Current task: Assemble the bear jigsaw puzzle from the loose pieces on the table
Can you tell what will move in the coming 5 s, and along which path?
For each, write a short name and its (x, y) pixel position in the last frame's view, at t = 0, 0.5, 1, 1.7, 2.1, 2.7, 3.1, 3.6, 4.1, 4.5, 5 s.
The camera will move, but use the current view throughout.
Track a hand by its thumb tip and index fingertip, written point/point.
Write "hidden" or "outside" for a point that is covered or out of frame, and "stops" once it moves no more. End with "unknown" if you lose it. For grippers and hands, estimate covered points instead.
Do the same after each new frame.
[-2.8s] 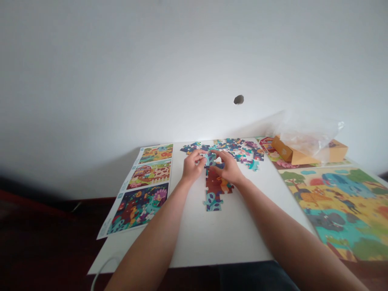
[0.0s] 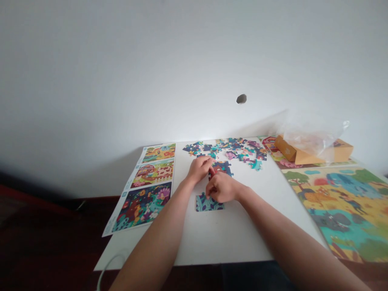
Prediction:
teal leaf corner puzzle piece: (203, 203) (204, 203) (203, 203) (202, 204) (202, 204) (201, 205) (202, 205) (203, 206) (203, 206) (206, 211) (206, 211)
assembled bear puzzle section: (222, 172) (222, 172) (222, 172) (222, 172) (222, 172) (222, 172) (222, 172) (222, 172) (222, 172) (222, 172) (221, 189)
left hand: (213, 160)/(217, 163) (209, 163)/(214, 158) (212, 169)/(218, 160) (212, 171)/(219, 162) (213, 171)/(220, 163) (215, 170)/(220, 164) (215, 170)/(219, 165) (216, 170)/(220, 167) (216, 170)/(220, 167) (212, 167)/(217, 161) (201, 162)/(203, 157)
right hand: (214, 193)/(205, 199) (215, 197)/(202, 201) (214, 201)/(203, 204) (214, 197)/(202, 201) (213, 194)/(204, 200) (214, 192)/(203, 196) (214, 192)/(204, 195) (213, 194)/(205, 199) (212, 194)/(206, 199) (219, 170)/(215, 173) (212, 176)/(211, 170)

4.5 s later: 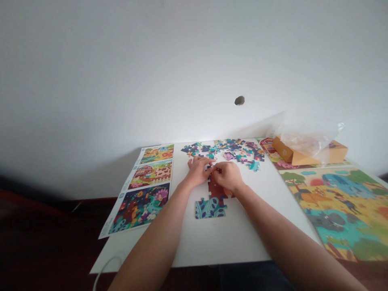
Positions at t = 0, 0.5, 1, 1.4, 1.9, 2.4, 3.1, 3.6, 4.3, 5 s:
red and teal puzzle piece: hidden (200, 160) (200, 160) (200, 160) (201, 160) (200, 160) (199, 161) (200, 161) (212, 160) (214, 159)
left hand: (210, 168)/(215, 162) (199, 163)/(201, 158) (200, 163)/(199, 156) (197, 163)/(198, 158) (201, 164)/(202, 155) (200, 160)/(200, 156) (199, 163)/(200, 159) (202, 164)/(200, 157) (213, 162)/(213, 154) (210, 155)/(211, 152)
right hand: (217, 171)/(213, 174) (210, 177)/(209, 171) (213, 178)/(211, 172) (213, 177)/(210, 172) (215, 174)/(210, 171) (221, 169)/(215, 166) (226, 174)/(221, 170) (225, 169)/(222, 166) (220, 161)/(218, 162) (221, 159)/(223, 164)

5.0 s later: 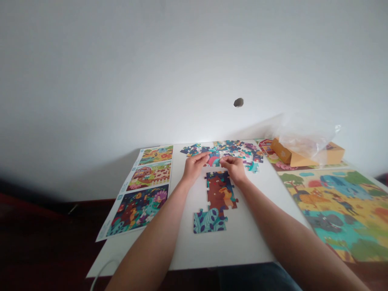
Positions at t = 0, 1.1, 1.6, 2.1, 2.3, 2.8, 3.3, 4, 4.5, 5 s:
red and teal puzzle piece: (213, 160) (213, 161) (213, 161) (213, 161) (214, 161) (214, 161) (213, 161) (213, 165) (201, 201) (202, 203)
left hand: (209, 156)/(210, 153) (210, 158)/(210, 153) (210, 158)/(210, 153) (210, 158)/(210, 154) (210, 158)/(210, 154) (209, 158)/(210, 154) (209, 158)/(210, 154) (210, 160)/(210, 158) (211, 172)/(214, 174) (214, 176)/(218, 176)
right hand: (221, 161)/(222, 165) (221, 161)/(222, 165) (221, 161)/(222, 166) (221, 161)/(222, 166) (221, 161)/(222, 166) (221, 161)/(222, 166) (220, 161)/(222, 165) (219, 161)/(217, 157) (206, 193)/(203, 194) (206, 195)/(200, 192)

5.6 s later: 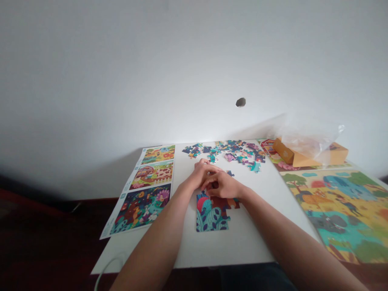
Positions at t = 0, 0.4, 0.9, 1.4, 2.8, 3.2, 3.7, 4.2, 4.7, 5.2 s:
left hand: (215, 173)/(218, 174) (214, 173)/(220, 170) (216, 174)/(219, 175) (217, 174)/(220, 175) (218, 173)/(220, 176) (217, 173)/(220, 177) (205, 161)/(209, 160) (204, 164)/(203, 161) (213, 167)/(215, 166) (212, 167)/(215, 166)
right hand: (209, 193)/(202, 192) (209, 194)/(202, 192) (207, 204)/(200, 204) (209, 206)/(199, 211) (213, 196)/(204, 201) (213, 194)/(205, 199) (217, 176)/(212, 173) (216, 177)/(214, 172) (223, 170)/(220, 166) (222, 167)/(224, 159)

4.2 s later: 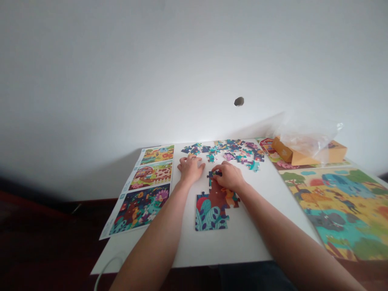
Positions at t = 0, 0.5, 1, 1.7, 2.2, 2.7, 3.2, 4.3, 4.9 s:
pink flower puzzle piece: (229, 157) (229, 156) (223, 157) (222, 157) (219, 157) stops
left hand: (203, 164)/(203, 161) (212, 167)/(214, 165) (211, 167)/(214, 165) (213, 169)/(216, 167) stops
right hand: (215, 176)/(213, 171) (222, 169)/(219, 166) (221, 166)/(223, 158) (223, 161)/(230, 155) (229, 161)/(229, 155) (233, 159)/(232, 153) (230, 155)/(232, 149) (232, 158)/(229, 156) (231, 157)/(231, 153)

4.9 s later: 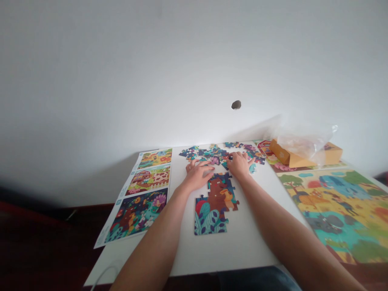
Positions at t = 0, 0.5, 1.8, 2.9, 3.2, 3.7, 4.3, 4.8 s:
purple and orange puzzle piece: (230, 157) (230, 157) (213, 166) (211, 158) stops
left hand: (212, 174)/(214, 170) (212, 174)/(214, 170) (208, 164)/(211, 162) (207, 160)/(207, 154) stops
right hand: (229, 159)/(230, 156) (229, 159)/(232, 154) (218, 162)/(215, 152) (217, 159)/(215, 151) (217, 157)/(217, 153) stops

